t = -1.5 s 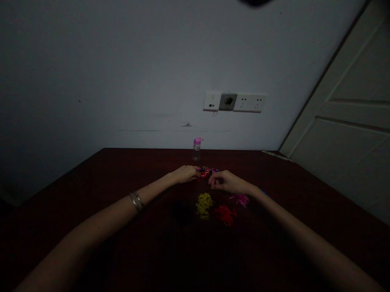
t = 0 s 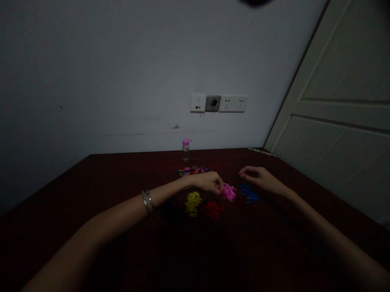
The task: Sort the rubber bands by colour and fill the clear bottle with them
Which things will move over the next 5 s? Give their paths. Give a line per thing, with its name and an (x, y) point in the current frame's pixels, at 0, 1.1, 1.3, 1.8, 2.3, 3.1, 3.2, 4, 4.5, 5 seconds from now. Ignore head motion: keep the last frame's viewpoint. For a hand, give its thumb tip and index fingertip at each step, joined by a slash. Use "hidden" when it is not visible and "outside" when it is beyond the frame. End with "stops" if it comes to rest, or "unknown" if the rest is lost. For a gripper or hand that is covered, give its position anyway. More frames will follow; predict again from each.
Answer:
blue rubber bands: hidden hidden hidden (208, 167) (208, 165) (224, 170) (232, 173) hidden hidden hidden
left hand: (218, 193)/(221, 194) (174, 160)/(175, 165) (174, 160)/(175, 166) (177, 168)/(177, 170) (177, 172)/(180, 170) (185, 165)/(186, 166) (197, 166)/(198, 167) (196, 162)/(197, 162) (186, 178)/(184, 177) (179, 174)/(178, 176)
right hand: (242, 176)/(240, 176) (214, 172)/(207, 169) (212, 171)/(206, 169) (211, 170)/(206, 166) (213, 167)/(207, 163) (226, 169)/(222, 163) (234, 172)/(230, 166) (242, 176)/(238, 173) (198, 177)/(195, 175) (196, 175)/(196, 175)

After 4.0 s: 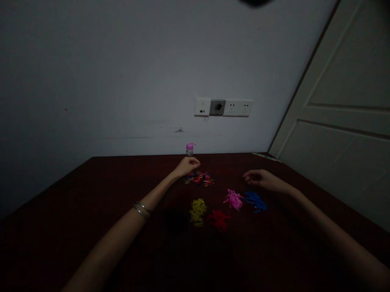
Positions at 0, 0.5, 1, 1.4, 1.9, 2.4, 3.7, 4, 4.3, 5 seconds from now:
red rubber bands: hidden hidden hidden hidden (200, 172) (201, 173) (220, 216) hidden hidden hidden
left hand: (200, 167)/(201, 167) (190, 183)/(187, 182) (182, 179)/(181, 181) (178, 176)/(177, 180) (183, 178)/(184, 180) (207, 181)/(206, 183) (184, 167)/(185, 167) (191, 180)/(192, 180) (193, 182)/(195, 183) (193, 174)/(194, 176)
right hand: (248, 183)/(243, 179) (202, 183)/(199, 181) (200, 180)/(199, 180) (200, 179)/(201, 180) (203, 173)/(204, 175) (203, 174)/(202, 175) (224, 199)/(222, 200) (208, 182)/(205, 184) (202, 181)/(199, 182) (207, 177)/(204, 177)

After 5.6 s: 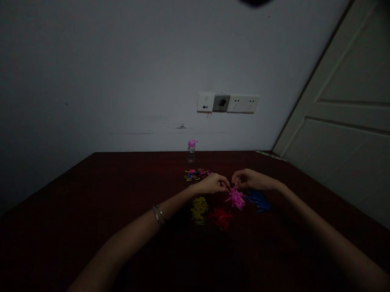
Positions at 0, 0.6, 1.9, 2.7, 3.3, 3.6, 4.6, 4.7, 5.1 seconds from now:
left hand: (226, 191)/(230, 189) (196, 171)/(197, 170) (202, 183)/(199, 181) (200, 179)/(201, 180) (169, 204)/(171, 205) (174, 189)/(177, 189) (186, 179)/(187, 181) (184, 179)/(186, 181) (180, 180)/(183, 181)
right hand: (237, 189)/(233, 186) (223, 179)/(218, 177) (220, 181)/(213, 178) (224, 186)/(215, 184) (188, 208)/(176, 205) (200, 184)/(195, 184) (198, 177)/(197, 177) stops

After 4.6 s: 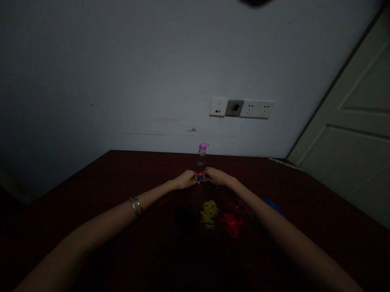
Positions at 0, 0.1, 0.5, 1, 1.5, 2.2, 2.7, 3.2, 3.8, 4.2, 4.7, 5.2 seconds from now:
yellow rubber bands: hidden hidden hidden hidden hidden hidden hidden (200, 184) (200, 184) (200, 184) (201, 187) (206, 198)
yellow rubber bands: hidden hidden hidden hidden hidden (207, 180) (206, 180) (209, 177) (210, 177) (211, 175) (212, 189) (212, 201)
left hand: (195, 181)/(195, 183) (193, 181)/(194, 183) (189, 182)/(192, 183) (191, 177)/(194, 178) (193, 176)/(195, 175) (190, 186)/(191, 186) (197, 185)/(198, 187) (197, 184)/(198, 186) (197, 185)/(197, 184) (196, 185)/(197, 186) (197, 187)/(199, 187) (202, 200)/(206, 199)
right hand: (207, 180)/(206, 180) (207, 179)/(206, 180) (206, 177)/(205, 178) (211, 176)/(207, 178) (213, 178)/(209, 177) (212, 180)/(209, 180) (209, 180)/(208, 181) (211, 178)/(212, 180) (215, 178)/(213, 180) (215, 176)/(214, 178) (218, 188)/(217, 191) (217, 203)/(212, 202)

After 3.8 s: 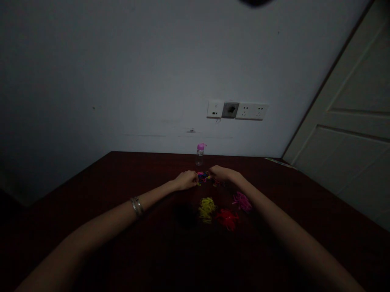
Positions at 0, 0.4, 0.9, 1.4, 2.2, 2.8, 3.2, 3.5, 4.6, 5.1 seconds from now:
yellow rubber bands: (199, 183) (198, 183) (200, 186) (204, 196) hidden hidden hidden hidden hidden hidden
yellow rubber bands: (208, 176) (209, 174) (210, 187) (210, 199) hidden hidden hidden hidden hidden hidden
left hand: (196, 184)/(196, 184) (195, 184)/(196, 185) (196, 186)/(197, 186) (200, 197)/(204, 197) (194, 184)/(196, 184) (198, 185)/(200, 185) (194, 177)/(195, 178) (190, 173)/(191, 175) (193, 174)/(193, 175) (187, 170)/(186, 171)
right hand: (213, 177)/(211, 179) (213, 176)/(213, 178) (216, 186)/(215, 189) (215, 201)/(210, 200) (207, 177)/(204, 179) (205, 174)/(200, 174) (212, 170)/(207, 170) (210, 173)/(205, 174) (208, 174)/(206, 174) (209, 169)/(208, 171)

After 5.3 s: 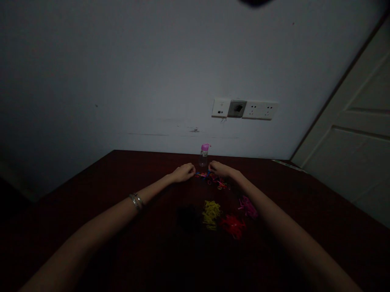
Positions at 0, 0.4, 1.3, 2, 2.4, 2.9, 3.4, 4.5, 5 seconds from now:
blue rubber bands: hidden (204, 179) (205, 178) (228, 181) (266, 202) hidden hidden hidden hidden
blue rubber bands: (210, 173) (208, 174) (209, 171) (241, 177) (275, 200) hidden hidden hidden hidden
left hand: (194, 173)/(194, 174) (201, 179)/(202, 180) (203, 178)/(201, 179) (224, 182)/(225, 183) (266, 200)/(268, 200) (266, 194)/(268, 195) (262, 191)/(263, 189) (215, 184)/(214, 184) (208, 178)/(210, 178)
right hand: (211, 171)/(210, 172) (211, 174)/(209, 174) (211, 173)/(209, 173) (243, 178)/(241, 179) (280, 199)/(277, 200) (285, 202)/(281, 205) (275, 193)/(271, 193) (229, 185)/(226, 184) (224, 186)/(220, 188)

